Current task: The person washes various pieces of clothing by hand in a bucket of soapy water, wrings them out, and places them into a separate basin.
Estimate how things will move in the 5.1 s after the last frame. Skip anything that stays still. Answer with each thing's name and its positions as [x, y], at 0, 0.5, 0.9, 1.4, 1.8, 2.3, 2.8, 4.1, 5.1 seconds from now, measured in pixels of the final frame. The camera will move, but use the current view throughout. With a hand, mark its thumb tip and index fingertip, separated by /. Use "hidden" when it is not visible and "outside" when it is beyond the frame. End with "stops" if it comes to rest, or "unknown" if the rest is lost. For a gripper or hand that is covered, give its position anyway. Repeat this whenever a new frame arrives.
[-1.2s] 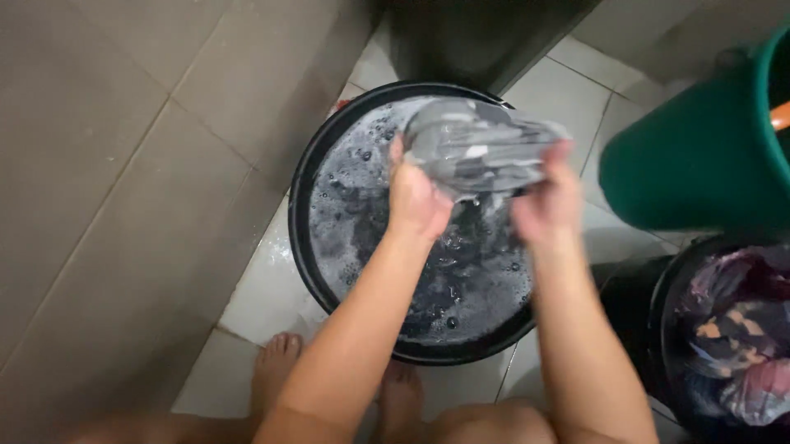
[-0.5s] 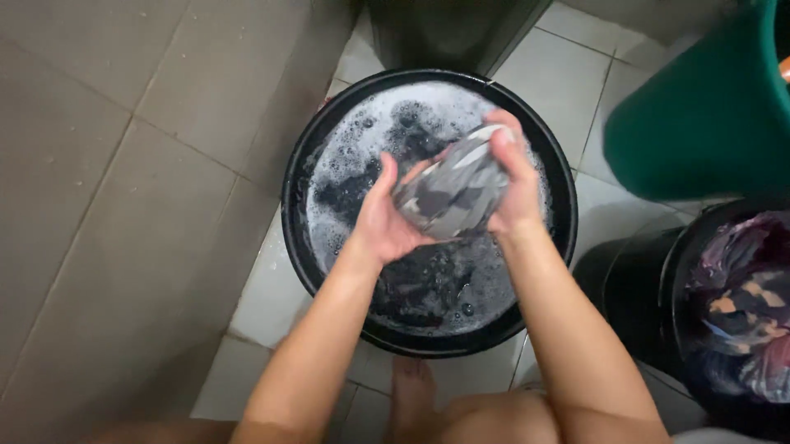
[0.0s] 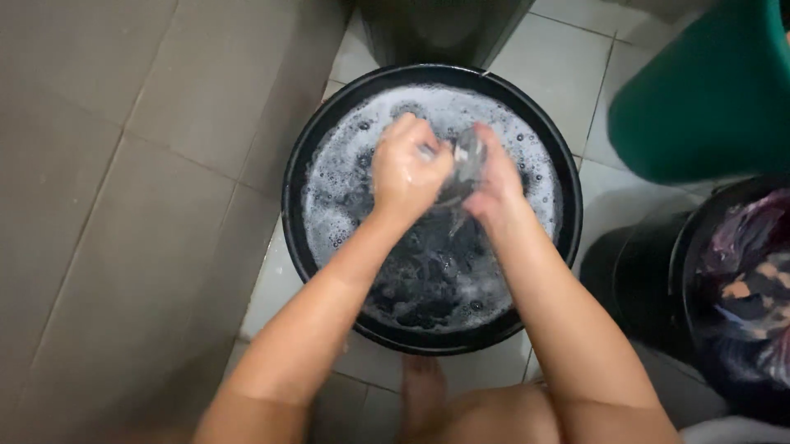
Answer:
gray camouflage cloth: [457, 170] [426, 227] [408, 239] [426, 199] [539, 202] outside outside outside hidden
dark blue-gray garment: hidden hidden hidden hidden outside outside outside outside [466, 254]
left hand: [448, 146]/[430, 151] [472, 282]/[466, 272] [445, 286]/[440, 273] [408, 209]/[400, 209] [492, 156]/[515, 168] [643, 274]/[635, 242] [739, 376]/[749, 348] outside [460, 235]/[457, 226]
right hand: [481, 122]/[456, 137] [406, 206]/[391, 205] [388, 219]/[383, 222] [429, 162]/[420, 157] [602, 222]/[626, 180] outside outside outside [477, 232]/[491, 202]

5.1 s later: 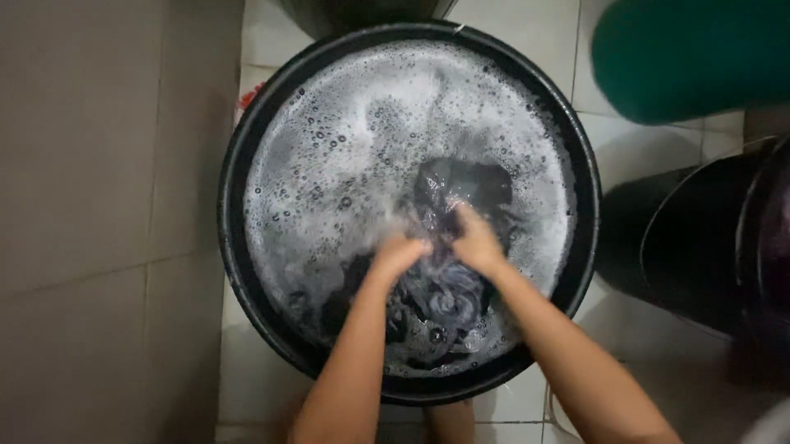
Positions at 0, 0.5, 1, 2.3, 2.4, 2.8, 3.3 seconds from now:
dark blue-gray garment: [439, 265] [433, 264] [433, 270] [416, 249] [412, 261] [403, 242] [409, 231]
left hand: [429, 247]/[422, 233] [384, 198]/[382, 199] [402, 195]/[372, 187] [356, 190]/[317, 169] [376, 201]/[336, 169] [359, 185]/[388, 185] [383, 188]/[390, 186]
right hand: [446, 234]/[455, 197] [491, 229]/[489, 207] [442, 215]/[454, 189] [462, 195]/[495, 163] [414, 215]/[431, 169] [387, 251]/[400, 225] [427, 194]/[435, 188]

